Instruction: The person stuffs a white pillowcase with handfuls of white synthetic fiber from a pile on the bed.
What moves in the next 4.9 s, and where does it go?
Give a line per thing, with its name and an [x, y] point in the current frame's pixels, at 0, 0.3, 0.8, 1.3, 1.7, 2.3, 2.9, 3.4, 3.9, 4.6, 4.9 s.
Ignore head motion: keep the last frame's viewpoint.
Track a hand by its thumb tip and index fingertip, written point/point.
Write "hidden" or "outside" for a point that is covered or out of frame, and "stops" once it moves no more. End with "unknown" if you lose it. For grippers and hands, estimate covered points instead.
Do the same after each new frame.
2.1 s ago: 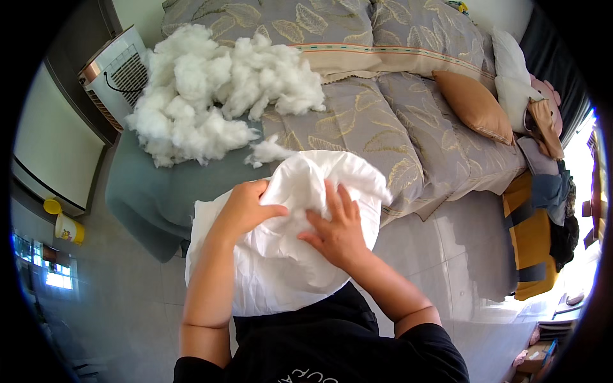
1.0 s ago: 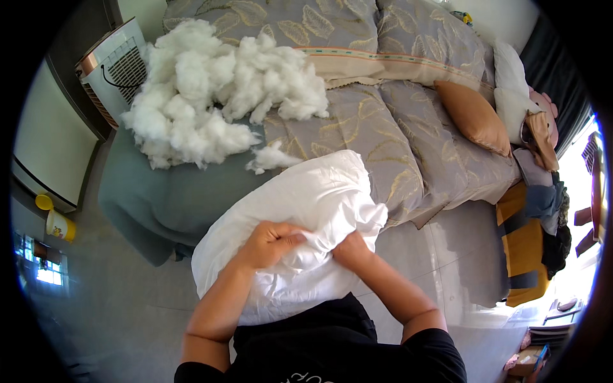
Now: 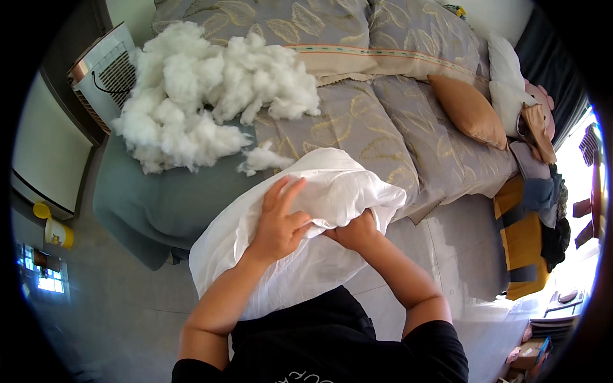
white pillowcase: [290, 233] [290, 233] [288, 230] [293, 241] [281, 240] [277, 238] [260, 236] [274, 254] stops
small tuft of white fiber: [262, 159] [262, 159] [262, 159] [262, 159] [262, 159] [262, 159] [252, 162] [220, 183] [249, 218] [244, 222] [217, 229]
left hand: [310, 224]/[308, 220] [315, 214]/[315, 203] [308, 214]/[306, 206] [293, 206]/[294, 192] [323, 253]/[315, 233] [266, 257]/[254, 222] [247, 238]/[240, 216] [233, 195]/[231, 176] [254, 219]/[252, 210] [228, 217]/[226, 203] [215, 213]/[223, 215]
right hand: [316, 235]/[321, 201] [323, 246]/[319, 223] [315, 195]/[312, 168] [380, 222]/[372, 203] [371, 259]/[374, 264] [294, 230]/[296, 191] [263, 155]/[257, 148] [245, 196]/[234, 178] [255, 233]/[254, 210] [282, 203]/[283, 193] [273, 223]/[272, 213]

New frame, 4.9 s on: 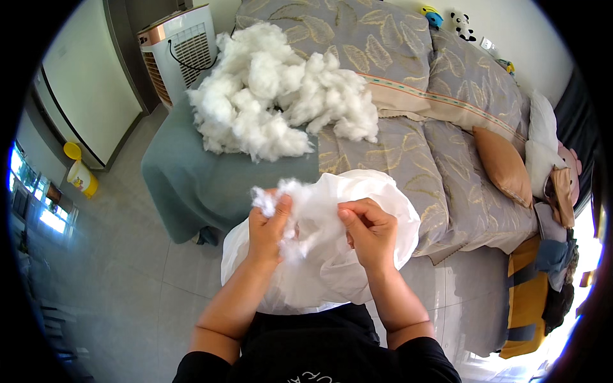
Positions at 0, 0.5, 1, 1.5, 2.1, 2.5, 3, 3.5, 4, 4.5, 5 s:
small tuft of white fiber: [285, 209] [309, 206] [295, 208] [292, 206] [327, 220] [334, 226] [356, 203] [306, 227] [385, 217] hidden hidden
left hand: [289, 194]/[292, 199] [317, 215]/[321, 206] [289, 200]/[294, 194] [298, 208]/[304, 208] [325, 242]/[320, 231] [314, 240]/[316, 199] [309, 219]/[298, 191] [302, 232]/[304, 220] [368, 215]/[379, 197] [339, 237]/[345, 218] [290, 176]/[291, 168]
right hand: [337, 215]/[338, 207] [322, 231]/[329, 188] [352, 226]/[344, 204] [350, 217]/[352, 207] [333, 233]/[336, 208] [329, 233]/[330, 211] [372, 211]/[376, 193] [350, 244]/[351, 225] [385, 179]/[387, 172] [350, 191]/[347, 182] [334, 201]/[331, 196]

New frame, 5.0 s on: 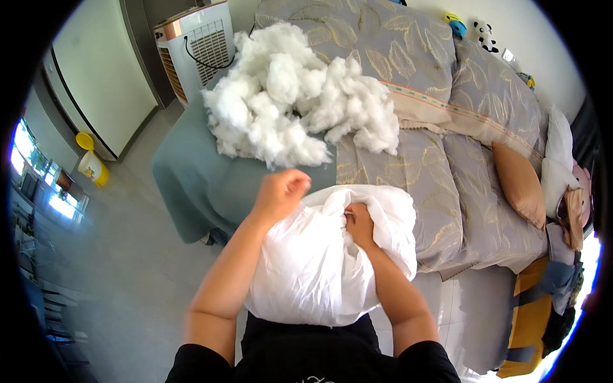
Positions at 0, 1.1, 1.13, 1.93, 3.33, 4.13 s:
white pillowcase: [328, 255] [339, 270] stops
large handful of white fiber: hidden [330, 162] [327, 166] [304, 183] [321, 187] [328, 197]
left hand: [305, 190]/[306, 181] [324, 160]/[322, 147] [326, 169]/[323, 152] [292, 180]/[295, 170] [295, 181]/[320, 175] [336, 215]/[336, 192]
right hand: [349, 215]/[346, 210] [351, 192]/[367, 157] [351, 195]/[362, 164] [344, 216]/[346, 203] [347, 235]/[350, 219] [350, 233]/[353, 213]

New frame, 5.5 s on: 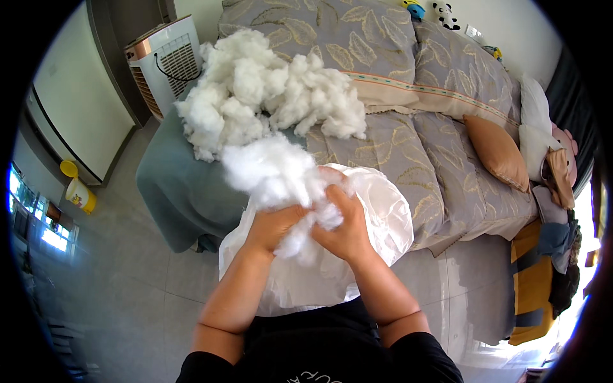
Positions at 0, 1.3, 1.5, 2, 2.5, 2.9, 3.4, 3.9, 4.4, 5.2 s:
large handful of white fiber: [282, 182] [301, 203] [298, 203] [298, 203] [305, 202] [332, 217] [317, 202] [302, 206] [313, 211] [334, 215]
left hand: [309, 205]/[304, 179] [319, 217]/[314, 205] [320, 221]/[316, 210] [310, 209]/[309, 196] [317, 218]/[317, 196] [334, 243]/[330, 197] [310, 206]/[307, 187] [311, 206]/[304, 191] [321, 209]/[315, 195] [325, 229]/[325, 207]
right hand: [316, 220]/[324, 199] [345, 238]/[340, 234] [349, 232]/[346, 226] [364, 253]/[358, 249] [358, 242]/[351, 239] [341, 223]/[338, 208] [365, 211]/[359, 198] [343, 214]/[342, 197] [355, 213]/[365, 187] [338, 224]/[343, 206]

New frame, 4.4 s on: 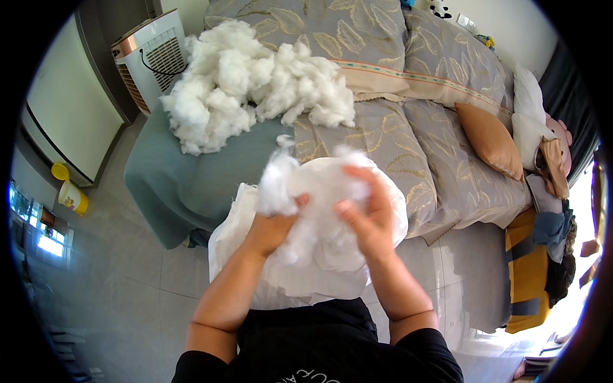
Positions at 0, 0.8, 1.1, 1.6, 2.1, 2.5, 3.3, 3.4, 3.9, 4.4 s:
large handful of white fiber: [299, 201] [321, 205] [328, 195] [321, 204] [311, 212] [307, 229] [303, 221] [299, 221] [316, 220] [308, 223]
left hand: [307, 199]/[302, 185] [313, 219]/[312, 196] [288, 209]/[291, 194] [314, 208]/[297, 180] [303, 209]/[293, 190] [314, 207]/[316, 201] [303, 201]/[307, 200] [302, 202]/[306, 201] [310, 205]/[313, 200] [307, 208]/[304, 195]
right hand: [342, 202]/[352, 174] [325, 214]/[330, 195] [362, 191]/[371, 175] [360, 190]/[368, 171] [356, 202]/[358, 188] [342, 235]/[336, 226] [342, 233]/[339, 223] [345, 237]/[342, 218] [375, 222]/[376, 206] [365, 212]/[368, 199]

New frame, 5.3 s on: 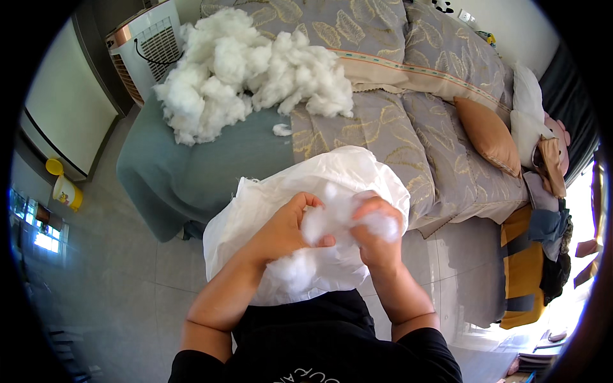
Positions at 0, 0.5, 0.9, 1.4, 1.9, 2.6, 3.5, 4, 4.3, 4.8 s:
large handful of white fiber: [333, 222] [339, 226] [307, 245] [317, 248] [314, 239] [308, 218] [322, 208] [330, 201] [328, 199] [324, 208]
left hand: [335, 246]/[326, 208] [327, 250]/[324, 195] [321, 240]/[319, 208] [327, 237]/[331, 218] [293, 223]/[296, 212] [285, 168]/[296, 169] [290, 187]/[305, 196] [294, 179]/[300, 201] [315, 197]/[314, 210] [320, 191]/[312, 187]
right hand: [351, 230]/[354, 217] [332, 244]/[335, 225] [346, 223]/[342, 213] [346, 220]/[335, 203] [341, 230]/[339, 226] [324, 243]/[324, 206] [337, 220]/[339, 208] [355, 211]/[361, 203] [332, 221]/[334, 188] [322, 227]/[328, 191]

